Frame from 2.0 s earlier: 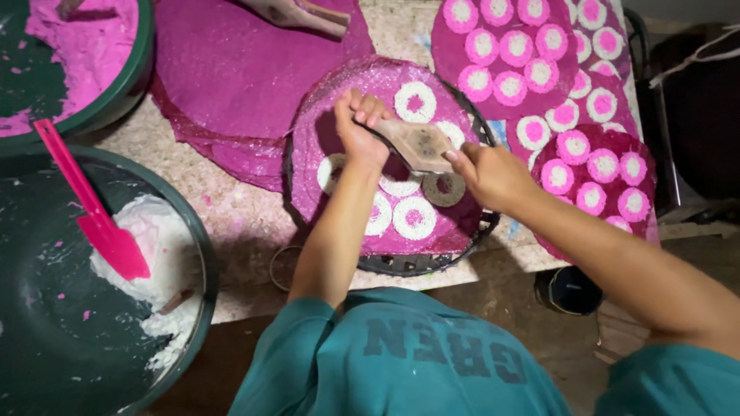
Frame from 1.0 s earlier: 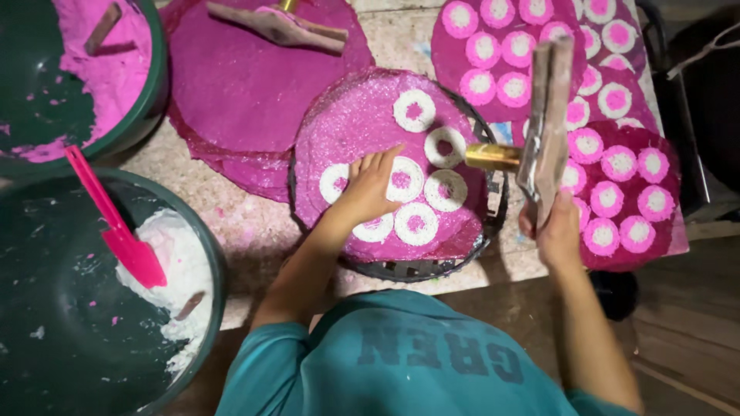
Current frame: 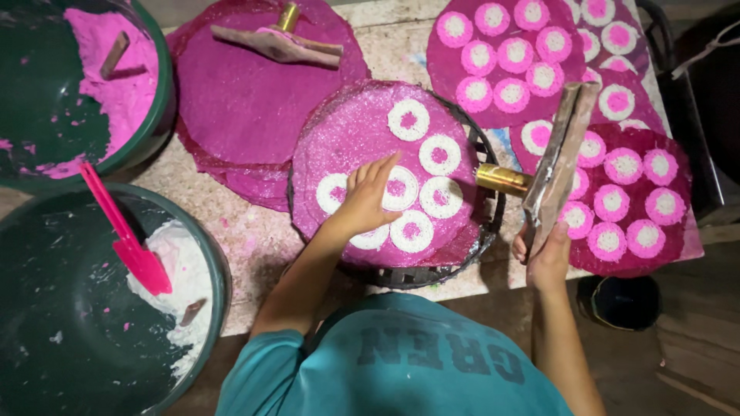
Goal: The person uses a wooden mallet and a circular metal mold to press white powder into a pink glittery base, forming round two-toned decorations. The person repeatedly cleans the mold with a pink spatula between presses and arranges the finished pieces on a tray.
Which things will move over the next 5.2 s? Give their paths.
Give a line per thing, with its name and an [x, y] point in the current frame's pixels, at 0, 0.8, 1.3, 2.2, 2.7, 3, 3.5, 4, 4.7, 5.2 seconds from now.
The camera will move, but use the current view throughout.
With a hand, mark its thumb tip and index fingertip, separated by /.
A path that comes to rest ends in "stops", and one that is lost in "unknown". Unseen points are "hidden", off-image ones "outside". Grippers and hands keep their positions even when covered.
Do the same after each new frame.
wooden press with brass nozzle for white dough: [548, 179] [546, 181] [546, 178] [545, 174] [565, 168] [416, 234] outside outside outside outside
thin circular ring mold: [395, 188] [396, 189] [395, 189] [396, 190] [361, 139] [336, 144] stops
wooden scraper stick with white dough: [193, 312] [193, 312] [193, 312] [193, 312] [193, 312] [193, 312] [193, 312] hidden hidden [183, 354]
left hand: [400, 215]/[395, 156] [370, 201]/[378, 193] [380, 218]/[383, 164] [400, 173]/[397, 170] [346, 124]/[346, 126] [422, 263]/[434, 198] outside outside outside outside
right hand: [567, 223]/[524, 228] [564, 223]/[523, 225] [563, 223]/[523, 226] [565, 214]/[522, 220] [579, 214]/[541, 216] [461, 275]/[466, 240] outside outside [149, 312]/[149, 308] [195, 360]/[154, 360]

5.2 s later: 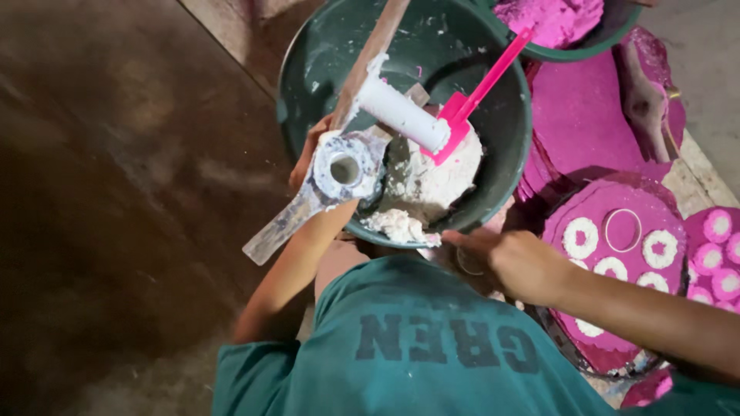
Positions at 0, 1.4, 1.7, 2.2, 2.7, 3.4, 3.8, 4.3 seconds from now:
wooden press with brass nozzle for white dough: [350, 156] [378, 135] [415, 150] [411, 141] [368, 86] [361, 75] [373, 84] [448, 170]
wooden scraper stick with white dough: [435, 237] [456, 163] [434, 169] [430, 168] [403, 114] [399, 159] [424, 148] hidden
left hand: [367, 164]/[339, 122] [400, 139]/[390, 100] [413, 154]/[420, 101] [414, 175]/[416, 125] [379, 105]/[351, 53] [370, 83]/[294, 15] [370, 104]/[331, 16] [418, 213]/[438, 200]
right hand: [496, 275]/[451, 230] [554, 204]/[546, 180] [461, 196]/[459, 182] [463, 182]/[463, 167] [439, 175]/[428, 126] [441, 191]/[430, 161] [486, 176]/[460, 160] [526, 181]/[527, 100]

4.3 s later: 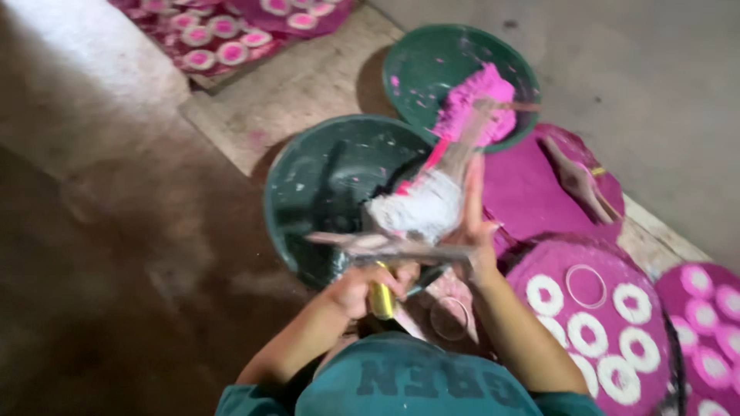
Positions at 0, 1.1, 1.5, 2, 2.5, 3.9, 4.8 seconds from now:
wooden press with brass nozzle for white dough: [405, 237] outside outside outside [719, 411] [656, 312] outside
thin circular ring mold: [585, 285] [585, 285] [585, 285] [580, 334] [598, 331] [617, 330] [614, 337]
round pink mat with white dough rings: [587, 324] [587, 324] [600, 346] [619, 363] [632, 366] stops
round black perforated tray: [592, 329] [592, 329] [590, 354] [623, 365] [645, 366] stops
left hand: [390, 278]/[407, 267] [615, 318]/[634, 288] [540, 286]/[533, 267] [565, 357]/[577, 302] [613, 347]/[607, 293] [611, 231]/[621, 240] [614, 364]/[616, 303]
right hand: [452, 234]/[444, 181] outside outside outside outside [691, 350]/[667, 362] outside

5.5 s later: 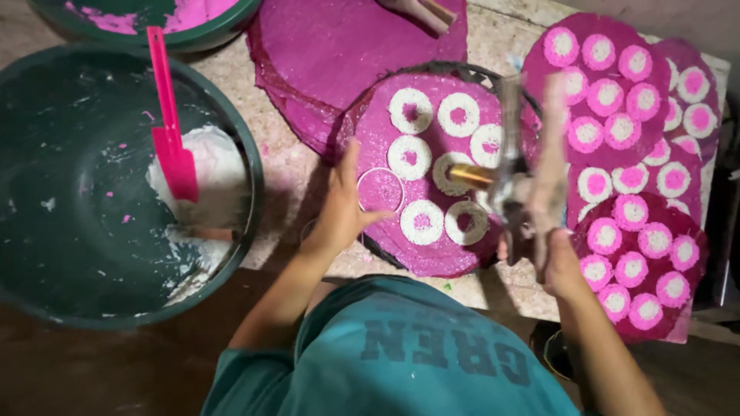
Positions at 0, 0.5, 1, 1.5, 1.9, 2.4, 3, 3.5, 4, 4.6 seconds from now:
wooden press with brass nozzle for white dough: [523, 188] [410, 180] [404, 175] [388, 185] [505, 143] [527, 159] [445, 74] [280, 12] [285, 40] [285, 40]
wooden press with brass nozzle for pink dough: [414, 9] [414, 9] [414, 9] [414, 9] [414, 9] [414, 9] [414, 9] [414, 9] outside outside
thin circular ring mold: [379, 192] [376, 196] [373, 200] [373, 200] [373, 200] [373, 197] [367, 194] [282, 211] [298, 232] [201, 282]
left hand: [393, 210]/[349, 137] [299, 108]/[337, 127] [314, 113]/[335, 132] [300, 116]/[323, 137] [368, 199]/[347, 162] [363, 208]/[367, 177] [377, 220]/[347, 162] [303, 229]/[256, 186] [316, 229]/[309, 195] [326, 374]/[344, 334]
right hand: [569, 228]/[511, 211] [460, 182]/[453, 220] [444, 188]/[447, 189] [433, 190]/[441, 215] [554, 180]/[519, 205] [569, 199]/[510, 201] [477, 115]/[450, 139] [311, 36]/outside outside [365, 313]/[347, 248]

